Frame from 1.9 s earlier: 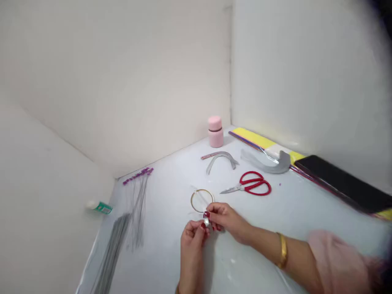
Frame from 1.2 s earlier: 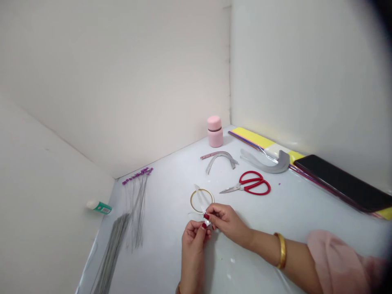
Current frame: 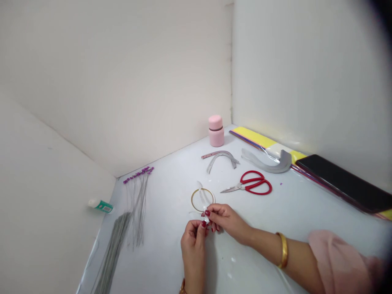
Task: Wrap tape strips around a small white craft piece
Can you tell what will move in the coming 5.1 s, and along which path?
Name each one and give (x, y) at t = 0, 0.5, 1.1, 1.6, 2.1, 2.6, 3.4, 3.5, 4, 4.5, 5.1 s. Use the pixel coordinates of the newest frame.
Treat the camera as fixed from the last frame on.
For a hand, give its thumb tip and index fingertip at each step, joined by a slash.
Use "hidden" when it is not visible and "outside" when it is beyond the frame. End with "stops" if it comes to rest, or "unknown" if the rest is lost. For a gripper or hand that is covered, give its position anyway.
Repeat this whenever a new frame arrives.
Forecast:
white ribbon strip with a folded end: (205, 204) (203, 204) (202, 206) (204, 205) (203, 204) (204, 205) (204, 205) (204, 205) (204, 203) (195, 212) (189, 220)
left hand: (203, 222)/(206, 228) (204, 220)/(207, 222) (210, 223)/(211, 230) (205, 223)/(203, 224) (208, 223)/(207, 224) (203, 222)/(202, 222) (205, 225)/(208, 227) (205, 226)/(208, 228) (206, 223)/(208, 226) (200, 220)/(203, 225) (206, 228)/(210, 239)
right hand: (206, 212)/(206, 220) (205, 216)/(205, 223) (204, 218)/(205, 226) (204, 213)/(205, 219) (204, 214)/(206, 222) (204, 213)/(207, 219) (205, 214)/(208, 218) (204, 214)/(208, 219) (206, 211)/(207, 217) (204, 222)/(208, 229) (204, 214)/(207, 218)

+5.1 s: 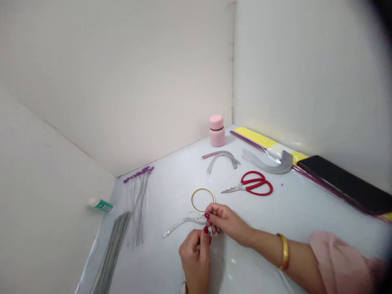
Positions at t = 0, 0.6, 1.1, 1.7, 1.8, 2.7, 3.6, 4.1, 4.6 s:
white ribbon strip with a folded end: (189, 220) (202, 228) (204, 228) (203, 242) (206, 249) (203, 224) stops
left hand: (206, 228)/(210, 240) (200, 222)/(204, 223) (205, 224)/(207, 224) (205, 223)/(206, 226) (202, 221)/(205, 225) (205, 227)/(207, 225) (205, 222)/(206, 227) (203, 223)/(204, 231) (204, 224)/(206, 232)
right hand: (204, 214)/(207, 219) (204, 220)/(207, 226) (204, 221)/(208, 229) (205, 224)/(209, 232) (204, 223)/(209, 230) (205, 219)/(208, 226) (204, 218)/(210, 224) (206, 224)/(210, 230) (206, 225)/(209, 231)

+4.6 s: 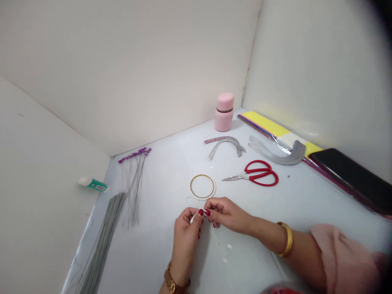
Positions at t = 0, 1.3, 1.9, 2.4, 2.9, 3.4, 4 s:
white ribbon strip with a folded end: (204, 213) (205, 216) (203, 213) (171, 251) (203, 213) (190, 212) (181, 208)
left hand: (203, 211)/(204, 219) (202, 210)/(205, 222) (201, 211)/(204, 219) (199, 209)/(205, 216) (198, 209)/(202, 219) (189, 213)/(190, 208) (197, 210)/(200, 219)
right hand: (205, 213)/(208, 218) (204, 211)/(207, 217) (204, 209)/(206, 215) (204, 214)/(207, 218) (203, 213)/(207, 216) (203, 208)/(207, 210) (204, 209)/(204, 213)

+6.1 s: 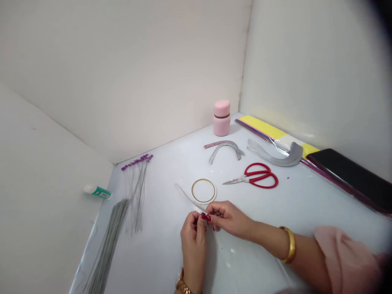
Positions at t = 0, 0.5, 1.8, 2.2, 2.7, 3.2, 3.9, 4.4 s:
white ribbon strip with a folded end: (192, 201) (192, 204) (200, 199) (206, 215) (206, 212) (204, 215) (227, 238) (227, 238)
left hand: (203, 214)/(207, 225) (205, 214)/(208, 224) (201, 214)/(205, 217) (200, 213)/(204, 216) (202, 213)/(203, 210) (199, 214)/(199, 212) (202, 214)/(203, 211) (202, 213)/(203, 210)
right hand: (206, 218)/(209, 221) (207, 212)/(210, 221) (209, 212)/(203, 207) (207, 214)/(208, 219) (207, 213)/(209, 217) (205, 216)/(207, 221) stops

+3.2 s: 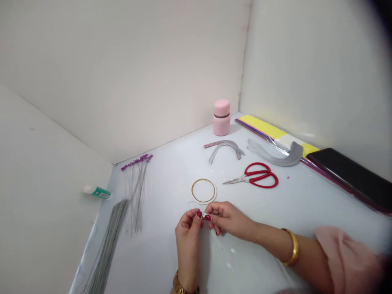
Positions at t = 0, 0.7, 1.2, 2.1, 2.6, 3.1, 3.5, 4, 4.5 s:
white ribbon strip with a folded end: (204, 216) (228, 238) (227, 238) (220, 236) (217, 236) (224, 241) (225, 238) (225, 240) (227, 233)
left hand: (199, 214)/(199, 213) (201, 214)/(203, 211) (202, 214)/(203, 210) (202, 214)/(203, 211) (201, 213)/(204, 217) (201, 214)/(204, 217) (202, 213)/(205, 218) (199, 217)/(202, 219) (202, 220)/(206, 211)

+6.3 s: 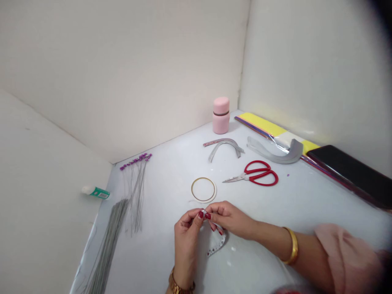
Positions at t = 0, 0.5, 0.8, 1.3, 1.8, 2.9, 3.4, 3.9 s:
white ribbon strip with a folded end: (222, 235) (222, 237) (229, 236) (233, 241) (225, 238) (220, 242) (221, 245) (220, 242)
left hand: (204, 213)/(205, 212) (202, 213)/(207, 215) (205, 212)/(208, 209) (204, 213)/(208, 211) (202, 214)/(205, 211) (201, 214)/(203, 212) (202, 218)/(205, 213) (205, 221)/(212, 211)

